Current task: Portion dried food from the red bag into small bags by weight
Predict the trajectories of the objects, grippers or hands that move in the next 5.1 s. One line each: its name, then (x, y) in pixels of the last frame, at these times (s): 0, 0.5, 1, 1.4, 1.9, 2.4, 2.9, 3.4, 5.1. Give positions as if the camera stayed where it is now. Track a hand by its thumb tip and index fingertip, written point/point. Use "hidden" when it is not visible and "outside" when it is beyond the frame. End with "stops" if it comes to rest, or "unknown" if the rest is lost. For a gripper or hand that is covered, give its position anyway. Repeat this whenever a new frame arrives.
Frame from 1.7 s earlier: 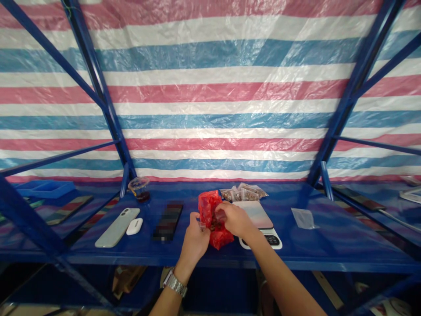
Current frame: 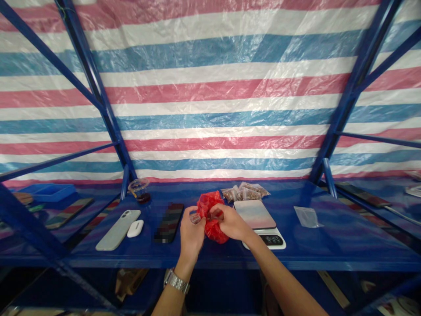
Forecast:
small clear zip bag: (195, 218) (194, 218) (197, 220) (197, 220) (195, 219) (197, 223) (198, 220) (201, 219) (205, 218)
left hand: (205, 216)/(199, 208) (203, 216)/(196, 206) (206, 215)/(201, 206) (206, 215)/(203, 205) (203, 216)/(200, 207) (210, 218)/(201, 210) (208, 217)/(201, 206) (210, 213)/(204, 204) (212, 223)/(209, 205)
right hand: (217, 223)/(209, 216) (217, 223)/(207, 216) (214, 223)/(206, 215) (220, 219)/(211, 211) (215, 222)/(207, 214) (220, 224)/(211, 218) (226, 221)/(215, 215) unknown

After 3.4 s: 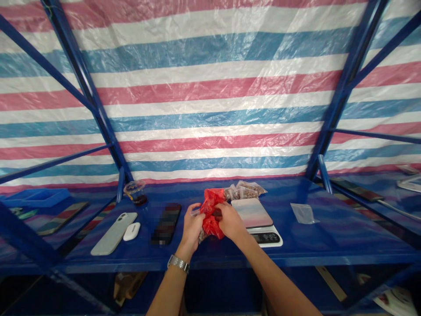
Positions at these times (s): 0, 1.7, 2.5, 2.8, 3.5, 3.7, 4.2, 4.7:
small clear zip bag: (198, 219) (202, 218) (196, 214) (199, 215) (194, 212) (189, 210) (197, 208) (208, 207)
left hand: (207, 214)/(201, 204) (209, 224)/(206, 205) (204, 214)/(200, 206) (205, 215)/(203, 204) (200, 213)/(194, 198) (197, 214)/(188, 198) (205, 209)/(192, 193) (217, 212)/(209, 193)

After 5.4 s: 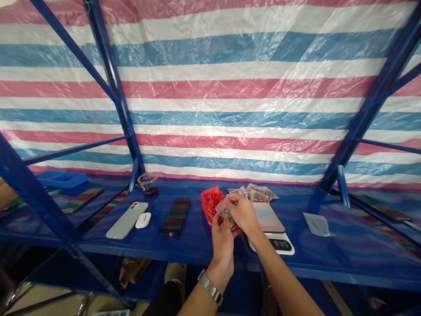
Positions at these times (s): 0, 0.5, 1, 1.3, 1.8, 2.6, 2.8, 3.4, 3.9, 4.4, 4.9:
small clear zip bag: (226, 213) (224, 220) (224, 211) (225, 204) (260, 215) (266, 214) (266, 214) (266, 214) (266, 214) (262, 216) (246, 216)
left hand: (230, 211)/(225, 208) (227, 220)/(229, 217) (222, 214)/(217, 202) (224, 211)/(220, 196) (229, 213)/(230, 204) (204, 204)/(203, 192) (197, 204)/(196, 191) (203, 203)/(200, 198) (203, 203)/(202, 196) (247, 230)/(257, 229) (250, 223)/(245, 217)
right hand: (230, 201)/(224, 198) (224, 205)/(219, 203) (228, 199)/(227, 193) (234, 196)/(234, 192) (270, 207)/(266, 201) (231, 226)/(228, 217) (241, 211)/(233, 205) (233, 207)/(222, 203) (282, 196)/(275, 193) (268, 204)/(264, 205) (246, 201)/(242, 202)

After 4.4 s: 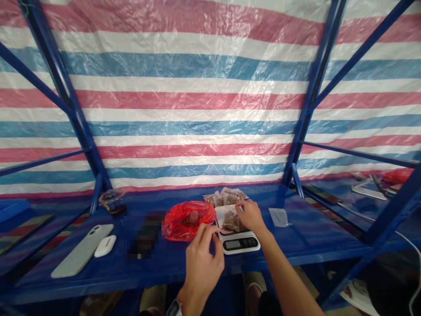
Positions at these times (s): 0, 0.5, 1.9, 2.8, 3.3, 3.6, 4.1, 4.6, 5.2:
small clear zip bag: (230, 219) (208, 223) (195, 230) (216, 214) (231, 219) (231, 219) (231, 219) (231, 218) (217, 211)
left hand: (213, 236)/(222, 233) (216, 228)/(214, 223) (195, 224)/(203, 228) (193, 220)/(191, 206) (206, 227)/(211, 218) (207, 232)/(213, 222) (209, 233)/(216, 225) (209, 234)/(217, 226) (210, 223)/(207, 217)
right hand: (238, 206)/(235, 207) (212, 207)/(209, 208) (199, 215)/(191, 214) (222, 199)/(221, 200) (244, 197)/(242, 196) (246, 199)/(242, 198) (245, 205)/(241, 203) (241, 207)/(239, 205) (222, 199)/(223, 193)

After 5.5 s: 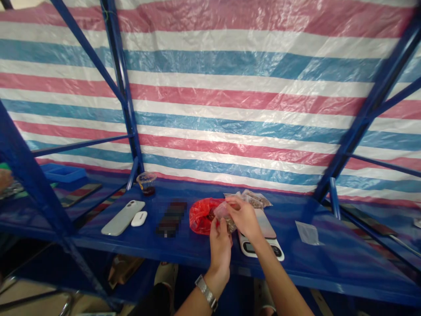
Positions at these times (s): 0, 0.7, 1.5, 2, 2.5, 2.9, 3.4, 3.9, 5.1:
red plastic bag of dried food: (207, 217) (207, 217) (207, 217) (207, 217) (207, 217) (207, 217) (207, 217) (207, 217) (219, 215)
small clear zip bag: (225, 217) (218, 220) (249, 213) (253, 221) (253, 221) (253, 221) (253, 221) (213, 215) (203, 208)
left hand: (226, 214)/(226, 218) (218, 216)/(222, 225) (220, 215)/(218, 204) (225, 217)/(223, 206) (224, 216)/(221, 207) (222, 219)/(219, 208) (235, 229)/(238, 221) (222, 213)/(221, 208) (208, 215)/(208, 206)
right hand: (226, 204)/(223, 201) (220, 206)/(216, 206) (256, 201)/(253, 204) (276, 205)/(271, 204) (276, 207)/(271, 207) (272, 209)/(267, 211) (262, 212)/(259, 216) (218, 210)/(215, 214) (230, 222)/(218, 213)

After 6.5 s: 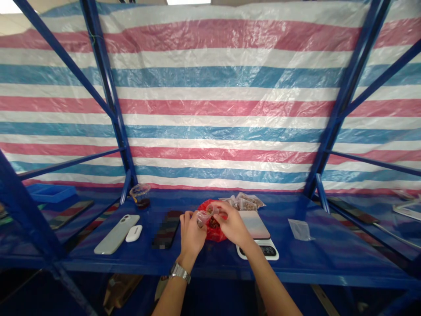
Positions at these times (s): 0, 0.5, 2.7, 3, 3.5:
left hand: (200, 224)/(203, 217) (209, 221)/(209, 220) stops
right hand: (217, 217)/(209, 208) (218, 219)/(203, 215) (223, 220)/(216, 214) (217, 218)/(208, 211) (213, 216)/(201, 212)

